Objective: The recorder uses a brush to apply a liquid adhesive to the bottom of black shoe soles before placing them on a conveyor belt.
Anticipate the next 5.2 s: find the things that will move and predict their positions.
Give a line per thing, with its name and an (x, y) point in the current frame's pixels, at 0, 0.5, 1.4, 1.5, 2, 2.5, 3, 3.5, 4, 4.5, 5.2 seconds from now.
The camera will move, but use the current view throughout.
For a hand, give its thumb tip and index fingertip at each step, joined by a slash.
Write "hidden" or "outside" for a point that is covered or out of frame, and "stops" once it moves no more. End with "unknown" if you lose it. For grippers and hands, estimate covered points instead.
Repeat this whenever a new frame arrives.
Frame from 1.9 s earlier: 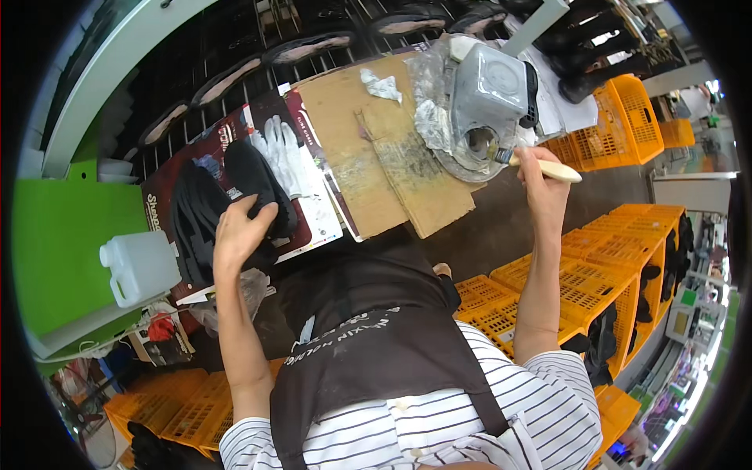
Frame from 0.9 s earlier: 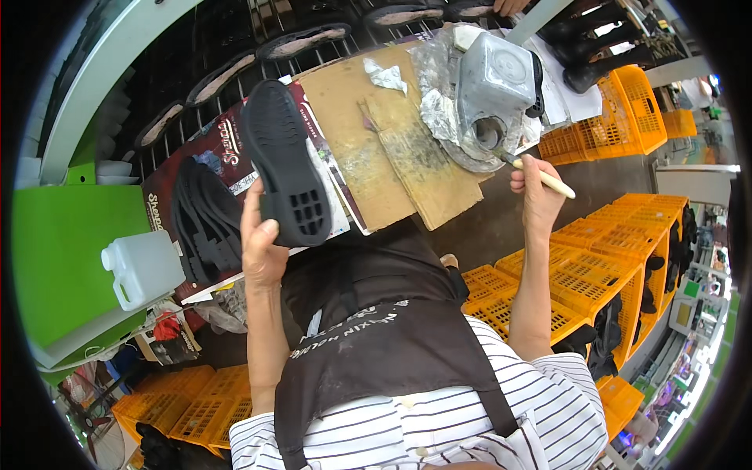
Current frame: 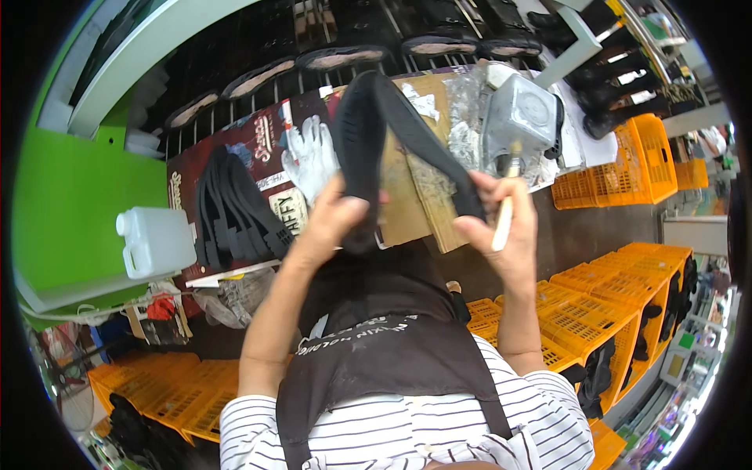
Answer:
white-handled glue brush: (509, 197) (467, 183) (525, 181) (519, 189) (465, 217) (422, 236) (445, 211) (452, 175) (422, 206) (402, 223) (400, 269)
black rubber shoe sole: (425, 143) (394, 153) (386, 164) (380, 168) (386, 202) (406, 205) (409, 224) (392, 221) (372, 218) (354, 204) (362, 227)
black rubber shoe sole: (358, 159) (282, 176) (283, 190) stops
left hand: (360, 202)/(368, 174) (292, 197)/(249, 180) (402, 188)/(406, 147) (409, 194)/(392, 139) (439, 213)/(404, 155) (419, 213)/(422, 167) (430, 278)/(436, 251) (368, 227)/(411, 228) (331, 199)/(390, 208) (323, 185)/(366, 185) (344, 202)/(372, 205)
right hand: (454, 221)/(493, 197) (408, 210)/(446, 190) (557, 183)/(524, 172) (530, 190)/(515, 179) (459, 217)/(465, 206) (400, 242)/(413, 226) (435, 210)/(436, 202) (442, 168)/(437, 164) (407, 205)/(403, 201) (386, 225)/(387, 221) (386, 277)/(384, 266)

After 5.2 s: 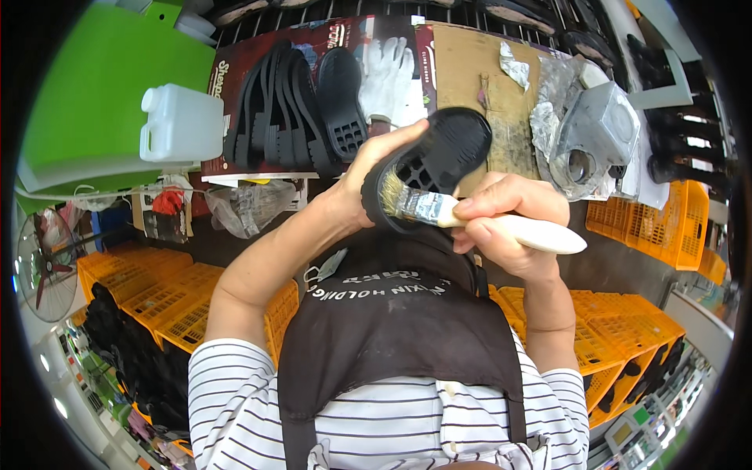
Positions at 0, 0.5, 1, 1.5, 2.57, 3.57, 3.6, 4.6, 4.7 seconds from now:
white-handled glue brush: (479, 220) (466, 215) (449, 187) (450, 184) (519, 145) (476, 175) (470, 187) (475, 183) (477, 150)
black rubber shoe sole: (432, 162) (434, 198) (430, 213) (429, 215) (415, 180) (410, 165) (407, 163) (386, 138) (394, 136)
left hand: (421, 128)/(451, 142) (448, 222)/(466, 215) (442, 215)/(451, 211) (449, 202)/(448, 210) (393, 142)/(437, 177) (386, 144)/(425, 162) (387, 144)/(424, 159) (360, 130)/(398, 132) (368, 126)/(403, 115)
right hand: (460, 223)/(463, 210) (461, 234)/(461, 215) (448, 207)/(437, 196) (447, 213)/(439, 204) (506, 144)/(507, 137) (466, 184)/(462, 169) (458, 195)/(453, 181) (457, 185)/(450, 177) (457, 148)/(451, 139)

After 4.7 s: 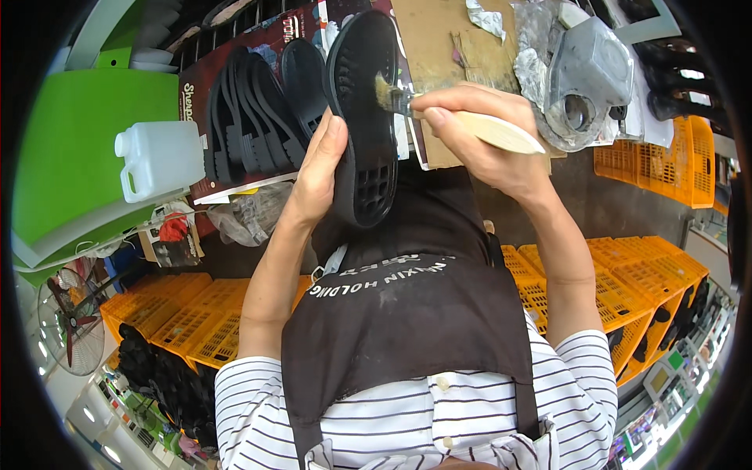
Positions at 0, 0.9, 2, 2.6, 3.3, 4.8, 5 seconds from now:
white-handled glue brush: (456, 116) (429, 155) (550, 136) (580, 150) (603, 133) (535, 130) (527, 120)
black rubber shoe sole: (364, 120) (321, 79) hidden hidden hidden hidden hidden
black rubber shoe sole: (305, 89) (305, 89) (305, 89) (302, 78) (275, 81) (416, 108) (426, 122)
left hand: (332, 116)/(371, 94) (303, 119)/(317, 70) (320, 68)/(294, 47) (322, 131)/(304, 94) (245, 115)/(227, 94) (360, 100)/(439, 121) (379, 119)/(442, 118)
right hand: (433, 119)/(424, 110) (431, 127)/(418, 146) (562, 126)/(546, 128) (586, 140)/(570, 139) (595, 117)/(589, 126) (539, 139)/(529, 117) (530, 125)/(522, 106)

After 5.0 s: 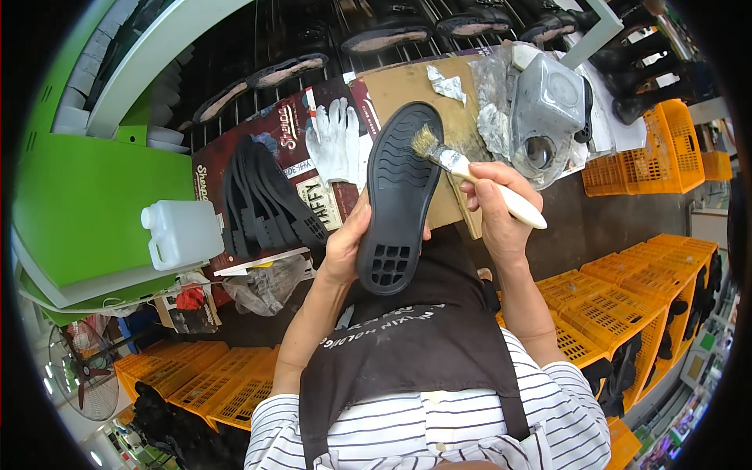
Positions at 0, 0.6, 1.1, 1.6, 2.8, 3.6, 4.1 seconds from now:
white-handled glue brush: (478, 179) (468, 208) (440, 217) (406, 234) (426, 160) (395, 205) (393, 220)
black rubber shoe sole: (398, 197) (361, 204) (372, 214) (389, 207) (384, 218) (354, 214) (346, 205)
left hand: (360, 202)/(413, 190) (414, 214)/(370, 155) (430, 214)/(400, 162) (421, 209)/(418, 172) (361, 228)/(407, 211) (318, 201)/(373, 200) (314, 190)/(356, 180)
right hand: (481, 183)/(473, 168) (459, 213)/(464, 198) (427, 224)/(432, 208) (394, 244)/(397, 224) (418, 160)/(411, 151) (384, 210)/(378, 204) (379, 225)/(375, 218)

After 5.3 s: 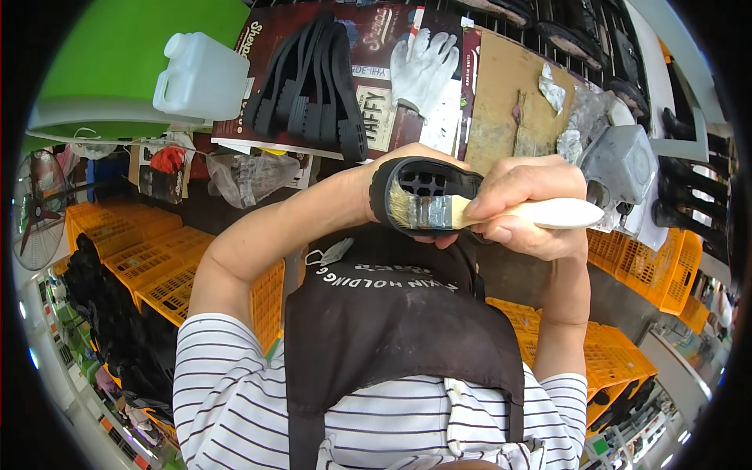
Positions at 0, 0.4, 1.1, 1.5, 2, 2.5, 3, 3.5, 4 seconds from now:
white-handled glue brush: (488, 213) (479, 192) (512, 213) (502, 211) (533, 181) (485, 203) (492, 191) (466, 231) (513, 168)
black rubber shoe sole: (444, 190) (438, 202) (433, 193) (430, 180) (437, 189) (437, 164) (432, 166) (428, 143) (422, 136)
left hand: (459, 176)/(471, 205) (452, 206)/(455, 210) (439, 154)/(443, 211) (412, 127)/(454, 180) (425, 152)/(457, 184) (419, 133)/(455, 168) (413, 138)/(449, 165) (402, 116)/(447, 148) (408, 122)/(436, 127)
right hand: (484, 233)/(478, 212) (482, 218)/(467, 201) (510, 231)/(501, 223) (494, 237)/(493, 217) (526, 184)/(526, 172) (477, 210)/(478, 195) (484, 199)/(483, 183) (458, 246)/(455, 240) (502, 168)/(496, 158)

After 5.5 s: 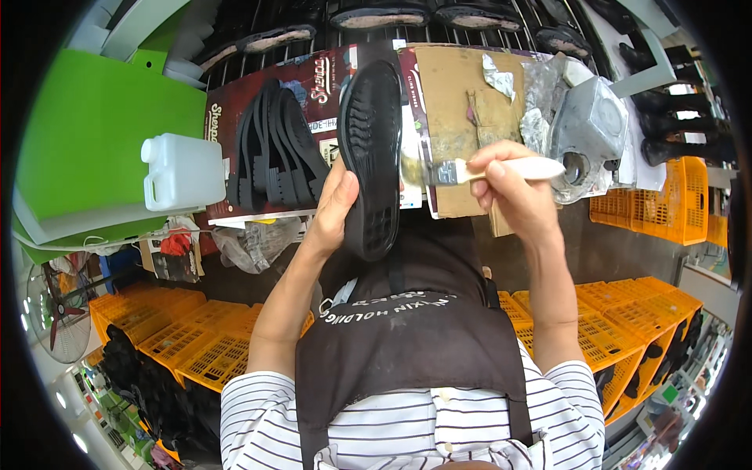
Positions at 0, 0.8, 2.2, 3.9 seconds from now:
white-handled glue brush: (482, 170) (485, 158) (526, 143) (516, 123)
black rubber shoe sole: (371, 159) (394, 206) (387, 192) (398, 135)
left hand: (349, 174)/(379, 148) (362, 182)/(406, 192) (348, 203)/(398, 205) (346, 131)/(409, 123)
right hand: (490, 167)/(471, 168) (479, 168)/(473, 155) (521, 136)/(502, 123) (500, 120)/(506, 100)

